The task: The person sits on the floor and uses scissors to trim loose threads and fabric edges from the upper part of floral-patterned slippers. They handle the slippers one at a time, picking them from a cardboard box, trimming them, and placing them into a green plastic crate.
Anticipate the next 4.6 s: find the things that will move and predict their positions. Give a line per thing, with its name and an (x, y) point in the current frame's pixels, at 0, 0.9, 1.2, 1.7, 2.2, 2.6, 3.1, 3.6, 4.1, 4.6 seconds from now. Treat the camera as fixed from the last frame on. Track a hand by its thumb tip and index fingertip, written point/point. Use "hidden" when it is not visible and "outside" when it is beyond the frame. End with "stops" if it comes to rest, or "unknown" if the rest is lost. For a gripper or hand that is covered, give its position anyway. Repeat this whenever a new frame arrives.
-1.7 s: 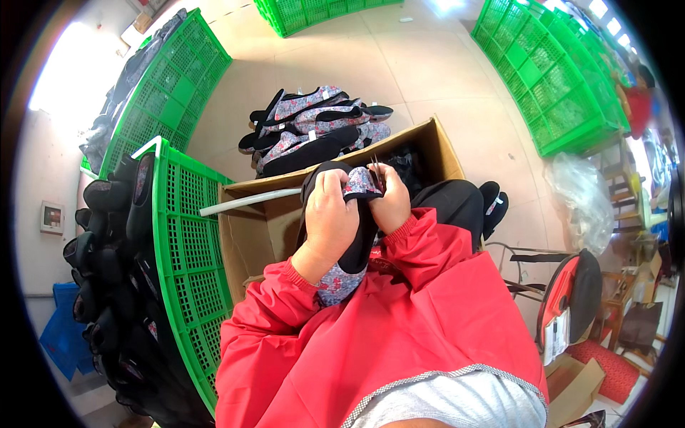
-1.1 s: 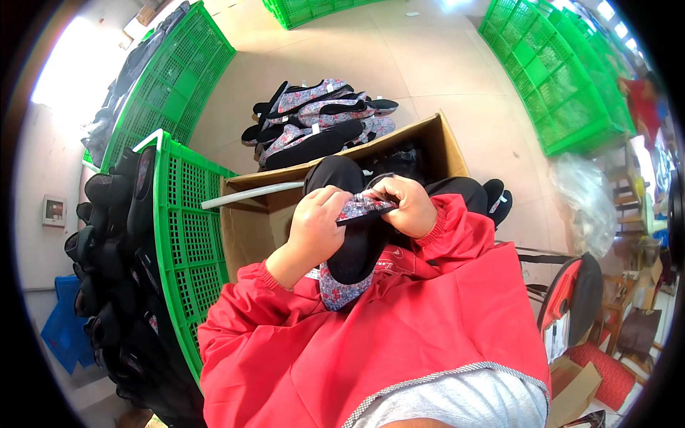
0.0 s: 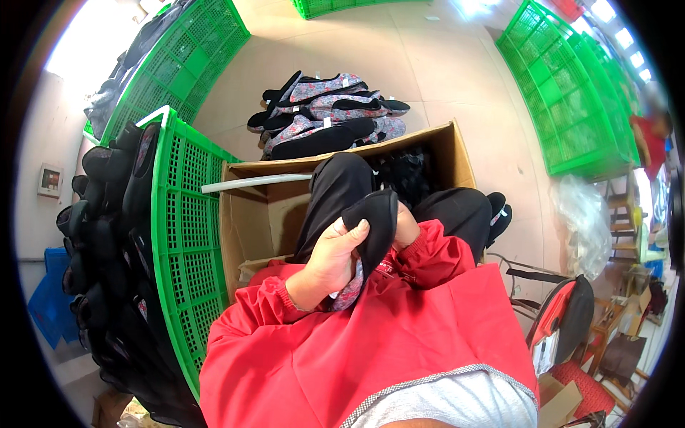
black slipper with floral lining: (366, 244) (345, 250) (342, 267) (342, 257) (326, 218) (336, 208) (408, 191) (374, 232) (362, 227) (353, 211)
small thread scissors: (389, 215) (388, 227) (380, 242) (380, 232) (412, 215) (407, 225) (440, 206) (389, 242) (374, 229) (344, 197)
left hand: (362, 222)/(374, 209) (334, 215)/(327, 207) (317, 236)/(306, 239) (322, 235)/(330, 227) (297, 186)/(317, 181) (305, 171)/(326, 164) (379, 158)/(394, 161) (356, 211)/(362, 217) (342, 214)/(331, 218) (333, 204)/(330, 197)
right hand: (370, 210)/(366, 201) (363, 243)/(369, 233) (361, 252)/(377, 253) (359, 237)/(364, 240) (388, 220)/(390, 216) (382, 237)/(385, 206) (417, 213)/(426, 186) (379, 246)/(380, 231) (360, 232)/(364, 226) (336, 200)/(342, 193)

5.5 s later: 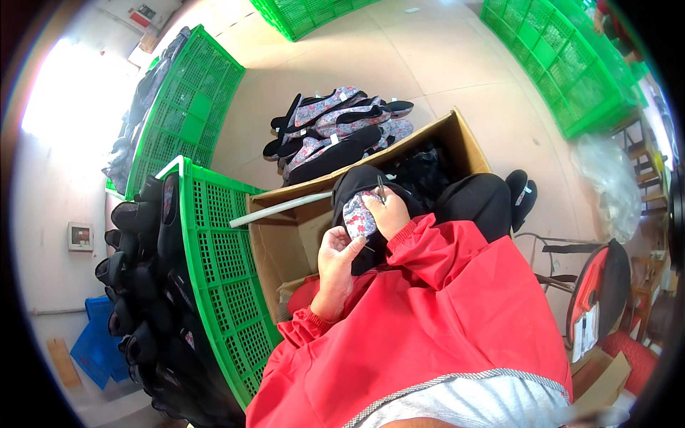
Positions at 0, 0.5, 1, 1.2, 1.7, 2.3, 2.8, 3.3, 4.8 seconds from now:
black slipper with floral lining: (362, 223) (359, 219) (349, 231) (350, 231) (348, 230) (346, 220) (339, 245) (333, 248) (133, 388)
small thread scissors: (381, 192) (369, 204) (381, 212) (380, 212) (374, 210) (360, 207) (391, 217) (393, 221) (414, 179)
left hand: (362, 237)/(349, 228) (346, 238)/(342, 240) (318, 234)/(320, 226) (337, 243)/(334, 226) (340, 231)/(336, 216) (327, 201)/(324, 201) (285, 225)/(287, 198) (307, 249)/(283, 239) (152, 385)/(146, 392)
right hand: (366, 196)/(368, 196) (357, 205)/(362, 203) (367, 223)/(374, 206) (369, 220)/(374, 209) (365, 216)/(371, 208) (354, 219)/(362, 215) (380, 237)/(379, 229) (392, 240)/(383, 228) (406, 184)/(401, 179)

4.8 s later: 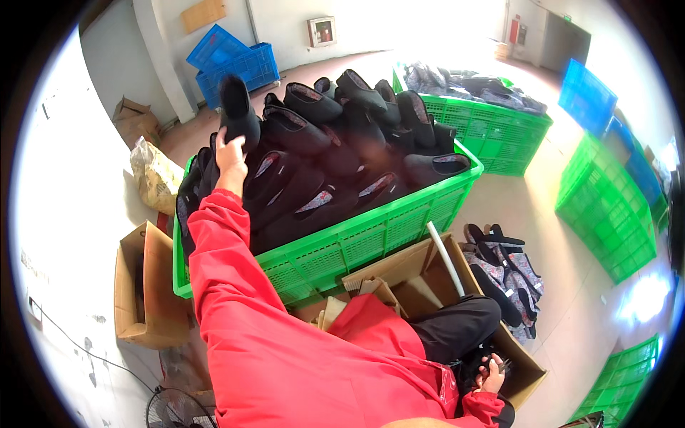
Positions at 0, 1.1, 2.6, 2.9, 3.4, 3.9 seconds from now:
black slipper with floral lining: (239, 112) (281, 135) (385, 192) (396, 192) stops
small thread scissors: (500, 366) (494, 352) (483, 357) (498, 372) (505, 419) outside
left hand: (249, 140)/(234, 129) (267, 120)/(272, 108) (385, 210)/(394, 202) (426, 177)/(429, 169) (426, 186)/(438, 179) (480, 184)/(486, 179)
right hand: (495, 362)/(497, 357) (485, 350)/(486, 345) (473, 355)/(473, 351) (488, 369)/(490, 365) (500, 411)/(502, 408) (491, 420)/(497, 418)

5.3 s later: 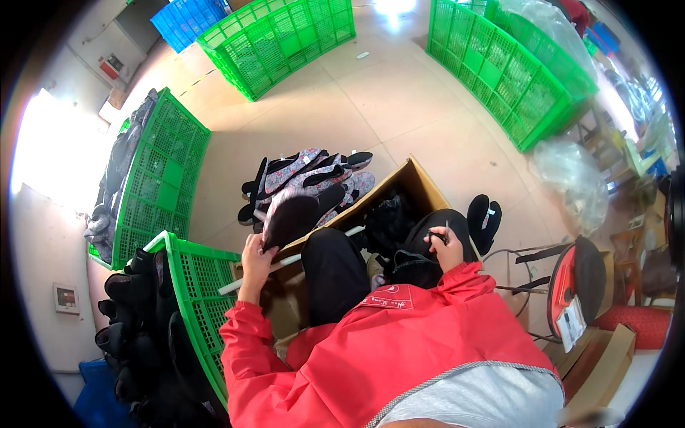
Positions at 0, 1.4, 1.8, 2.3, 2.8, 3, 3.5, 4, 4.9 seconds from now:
small thread scissors: (445, 233) (371, 257) (375, 263) (373, 256) (368, 250) (375, 248) (390, 253) (366, 264) (365, 262)
floral slipper with black sole: (289, 217) (331, 302) (343, 305) (343, 307) (333, 309) (336, 309) (338, 306) stops
left hand: (278, 247)/(272, 239) (340, 269)/(344, 253) (349, 277)/(352, 267) (353, 277)/(352, 271) (358, 275)/(348, 268) (360, 273)/(356, 264) (357, 257)/(356, 263) (357, 252)/(355, 256) (363, 253)/(354, 262)
right hand: (434, 236)/(431, 231) (354, 268)/(354, 254) (366, 273)/(366, 262) (363, 264)/(367, 263) (358, 262)/(359, 260) (365, 258)/(365, 257) (389, 254)/(378, 264) (370, 269)/(371, 273) (366, 263)/(368, 268)

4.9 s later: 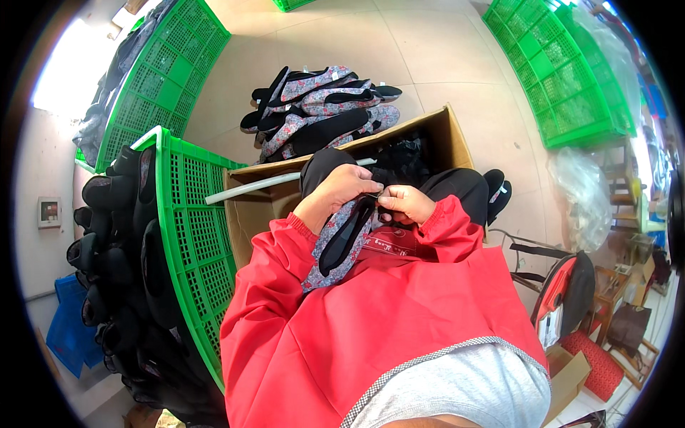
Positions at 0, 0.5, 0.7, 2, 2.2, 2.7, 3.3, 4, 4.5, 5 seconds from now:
small thread scissors: (380, 197) (381, 197) (381, 197) (377, 219) (379, 218) (375, 215) (380, 206) (380, 191) (382, 201) (377, 203)
left hand: (379, 187)/(368, 194) (380, 187)/(370, 195) (380, 188)/(367, 194) (364, 211)/(370, 203) (358, 205)/(362, 198) (360, 205)/(360, 198) (359, 207)/(360, 197) (349, 197)/(352, 186) (354, 198)/(357, 191) (354, 198)/(355, 192)
right hand: (381, 199)/(381, 205) (382, 199)/(382, 205) (381, 199)/(382, 205) (384, 219)/(376, 217) (376, 221)/(374, 215) (370, 219)/(370, 216) (384, 204)/(380, 206) (361, 199)/(375, 182) (382, 202)/(376, 199) (375, 206)/(371, 205)

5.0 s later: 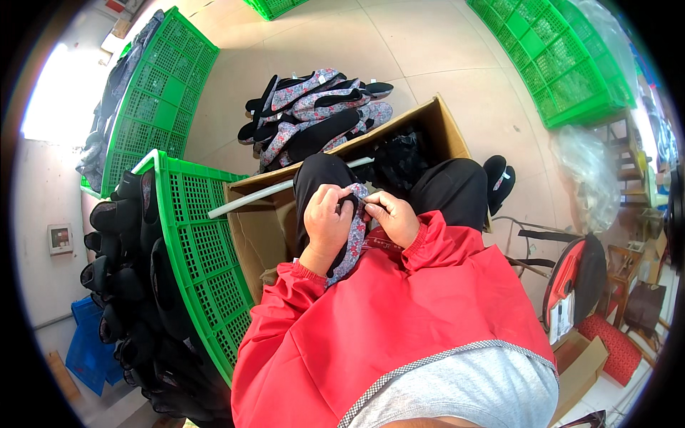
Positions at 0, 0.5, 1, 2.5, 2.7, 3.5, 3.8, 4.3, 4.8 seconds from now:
small thread scissors: (370, 203) (371, 195) (381, 180) (375, 185) (381, 197) (382, 204) (371, 203) (393, 195) (377, 220)
floral slipper with black sole: (349, 235) (350, 234) (350, 234) (354, 233) (350, 250) (366, 264) (375, 265) (341, 236) (339, 232)
left hand: (346, 201)/(345, 195) (346, 200)/(346, 194) (348, 203)/(344, 197) (349, 205)/(353, 182) (351, 217)/(354, 198) (368, 233)/(385, 238) (385, 252)/(400, 242) (358, 218)/(360, 194) (361, 215)/(359, 202)
right hand: (368, 207)/(365, 206) (376, 196)/(369, 199) (369, 188)/(381, 165) (372, 194)/(364, 171) (378, 210)/(364, 184) (368, 230)/(359, 201) (366, 223)/(354, 212) (372, 203)/(375, 195) (360, 235)/(366, 227)

